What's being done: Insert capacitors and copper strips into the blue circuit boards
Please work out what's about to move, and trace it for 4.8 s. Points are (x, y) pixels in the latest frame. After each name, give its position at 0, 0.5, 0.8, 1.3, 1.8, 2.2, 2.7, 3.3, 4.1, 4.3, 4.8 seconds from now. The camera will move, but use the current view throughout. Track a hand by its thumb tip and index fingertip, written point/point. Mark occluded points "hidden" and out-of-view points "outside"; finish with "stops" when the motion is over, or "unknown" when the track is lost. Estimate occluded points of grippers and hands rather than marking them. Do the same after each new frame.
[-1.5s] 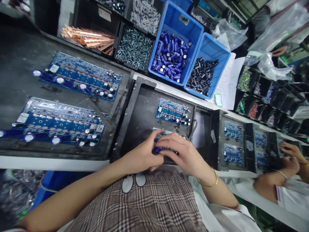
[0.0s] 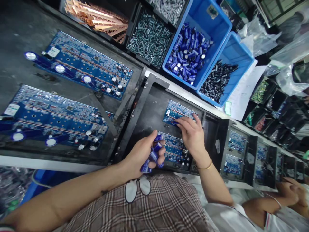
handful of blue capacitors: (153, 153) (152, 152) (151, 153) (148, 152) (148, 149) (158, 177) (148, 192) (147, 192) (141, 193) stops
left hand: (159, 131)/(164, 144) (161, 130)/(163, 142) (160, 134)/(166, 137) (160, 130)/(156, 136) (154, 131)/(159, 135) (173, 154)/(170, 170) (168, 176)/(169, 186) (164, 170)/(161, 188) (158, 190)/(165, 183) (162, 190)/(162, 187) (158, 181)/(157, 185)
right hand: (180, 125)/(174, 122) (177, 132)/(171, 123) (171, 124)/(168, 122) (168, 120)/(168, 118) (163, 122)/(165, 119) (179, 167)/(175, 159) (178, 165)/(174, 160) (171, 175)/(170, 165) (168, 165)/(165, 159) (168, 167)/(163, 161) (169, 165)/(165, 161)

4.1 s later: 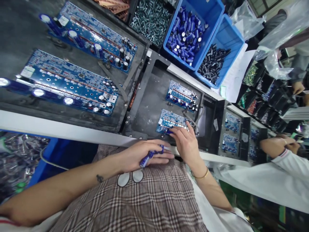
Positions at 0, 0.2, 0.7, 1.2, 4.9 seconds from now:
black tray with two blue circuit boards: (232, 133) (232, 133) (232, 133) (232, 133) (175, 115)
left hand: (165, 151)/(171, 148) (169, 150)/(169, 151) (165, 144)/(164, 149) (163, 143)/(161, 149) (203, 44)/(200, 39)
right hand: (172, 135)/(169, 131) (172, 137)/(167, 133) (173, 135)/(169, 132) (172, 139)/(165, 134) (134, 122)/(138, 113)

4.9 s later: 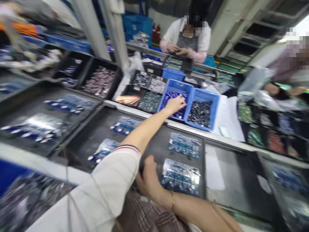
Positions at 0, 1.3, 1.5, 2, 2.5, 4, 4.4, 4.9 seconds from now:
handful of blue capacitors: hidden (163, 168) (161, 163) (162, 160) (159, 160) (156, 160) stops
black tray with two blue circuit boards: (175, 161) (166, 150) stops
left hand: (185, 105)/(183, 102) (171, 158)/(175, 163) (169, 150)/(171, 158) (169, 148)/(170, 153) (167, 152)/(170, 152) (162, 150)/(165, 152) (162, 149)/(163, 151) (159, 146)/(161, 151)
right hand: (136, 170)/(140, 161) (184, 148)/(180, 147) (184, 148)/(180, 148) (184, 150)/(178, 148) (175, 147)/(172, 146) (166, 143)/(166, 143) (164, 142)/(165, 143) (163, 143)/(164, 142)

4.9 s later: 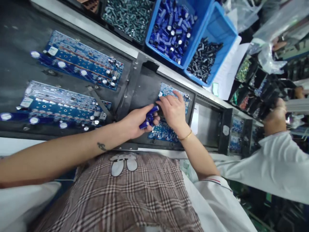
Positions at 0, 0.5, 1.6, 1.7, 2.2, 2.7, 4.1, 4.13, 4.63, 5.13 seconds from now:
handful of blue capacitors: (150, 118) (156, 167) (151, 168) (151, 167) (149, 165) (145, 168) hidden hidden hidden hidden
left hand: (154, 104)/(157, 110) (170, 155)/(171, 164) (160, 161)/(165, 161) (159, 159)/(165, 157) (159, 154)/(161, 161) (153, 155)/(157, 161) (222, 25)/(220, 15) (219, 37)/(220, 21) (206, 62)/(204, 58) (219, 49)/(220, 53)
right hand: (158, 101)/(158, 100) (175, 142)/(172, 138) (167, 140)/(164, 137) (166, 140)/(164, 137) (166, 143)/(160, 137) (154, 140)/(154, 137) (208, 91)/(204, 85) (212, 86)/(208, 80) (212, 74)/(209, 71) (189, 103)/(185, 102)

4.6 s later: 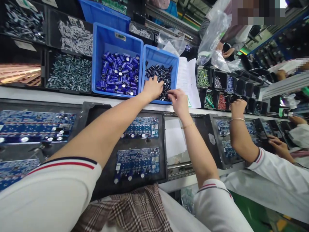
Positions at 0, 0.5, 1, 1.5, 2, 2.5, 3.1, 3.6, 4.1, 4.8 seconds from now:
handful of black capacitors: hidden hidden (140, 161) (142, 148) (142, 152) (142, 141) (143, 129) (136, 167) (142, 159) (145, 159)
left hand: (163, 87)/(162, 83) (162, 78)/(166, 79) (150, 146)/(151, 150) (153, 149)/(149, 148) (152, 152)/(153, 150) (143, 127)/(145, 126) (147, 133)/(150, 130) (147, 147)/(149, 155) (150, 146)/(155, 145) (151, 142)/(153, 149)
right hand: (170, 96)/(166, 94) (156, 129)/(153, 128) (155, 128)/(153, 127) (151, 139)/(146, 132) (156, 142)/(154, 139) (156, 136)/(153, 135) (155, 139)/(149, 136) (161, 133)/(157, 132) (159, 131)/(156, 130) (158, 144)/(154, 141)

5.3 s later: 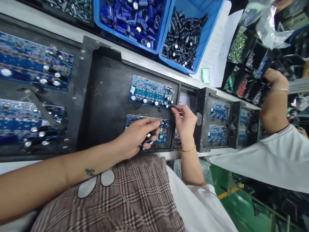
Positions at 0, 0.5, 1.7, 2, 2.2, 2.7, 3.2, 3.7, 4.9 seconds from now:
handful of black capacitors: (149, 137) (148, 138) (145, 164) (144, 166) (145, 164) (144, 170) (148, 162) (144, 173) hidden
left hand: (162, 123)/(161, 126) (159, 126)/(162, 123) (155, 150)/(155, 161) (158, 152)/(155, 157) (155, 153)/(157, 155) (157, 154)/(162, 156) (157, 151)/(156, 159) (158, 161)/(161, 163) outside
right hand: (174, 109)/(173, 109) (172, 116)/(168, 109) (166, 138)/(158, 134) (164, 137)/(159, 132) (163, 140)/(158, 135) (165, 143)/(161, 139) (164, 158)/(158, 149) (170, 138)/(166, 136) (182, 143)/(184, 137)

